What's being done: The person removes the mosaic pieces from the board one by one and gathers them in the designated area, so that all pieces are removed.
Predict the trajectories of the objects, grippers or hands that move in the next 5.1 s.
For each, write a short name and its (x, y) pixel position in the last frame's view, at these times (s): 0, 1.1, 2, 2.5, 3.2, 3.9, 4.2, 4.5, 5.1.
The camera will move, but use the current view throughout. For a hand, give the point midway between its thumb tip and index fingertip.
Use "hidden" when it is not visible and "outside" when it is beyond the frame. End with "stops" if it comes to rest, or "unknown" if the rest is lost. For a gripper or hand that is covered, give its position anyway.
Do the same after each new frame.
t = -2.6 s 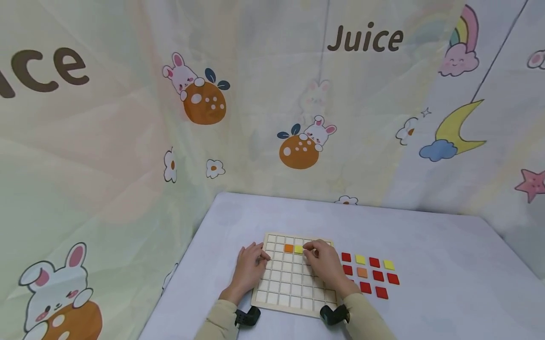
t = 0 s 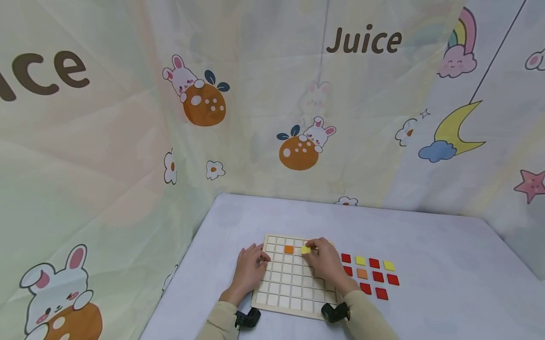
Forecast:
yellow square mosaic tile: (306, 250) (344, 270) (388, 283) (397, 291) (399, 296) stops
right hand: (307, 252) (346, 272) (393, 286) (403, 294) (405, 299) (404, 298) (406, 294) (400, 286) (354, 272)

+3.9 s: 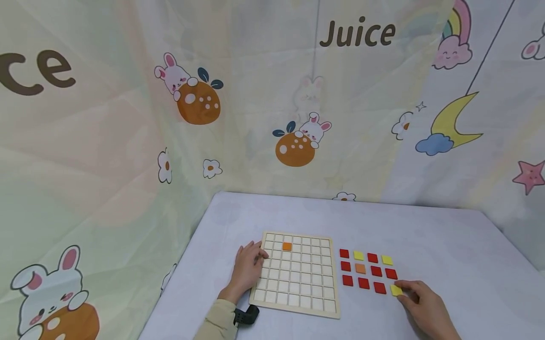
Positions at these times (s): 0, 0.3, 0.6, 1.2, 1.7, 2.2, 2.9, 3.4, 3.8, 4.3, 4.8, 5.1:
orange square mosaic tile: (287, 246) (287, 246) (287, 246) (287, 246) (287, 246) (287, 246) (287, 246) (286, 247) (286, 247) (292, 246) (296, 252) (306, 257)
right hand: (402, 293) (404, 288) (398, 280) (352, 268) (322, 260) (302, 258) (292, 249) (289, 250) (288, 249) (293, 248) (298, 254) (307, 259)

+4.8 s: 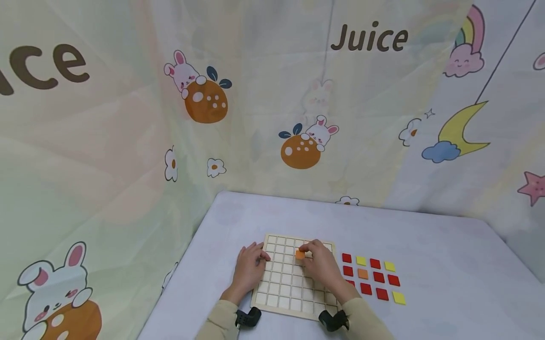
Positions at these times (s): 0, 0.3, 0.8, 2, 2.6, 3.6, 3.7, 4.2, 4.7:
orange square mosaic tile: (300, 255) (309, 261) (333, 271) (356, 290) (351, 302) stops
right hand: (302, 258) (310, 263) (335, 273) (358, 293) (351, 307) stops

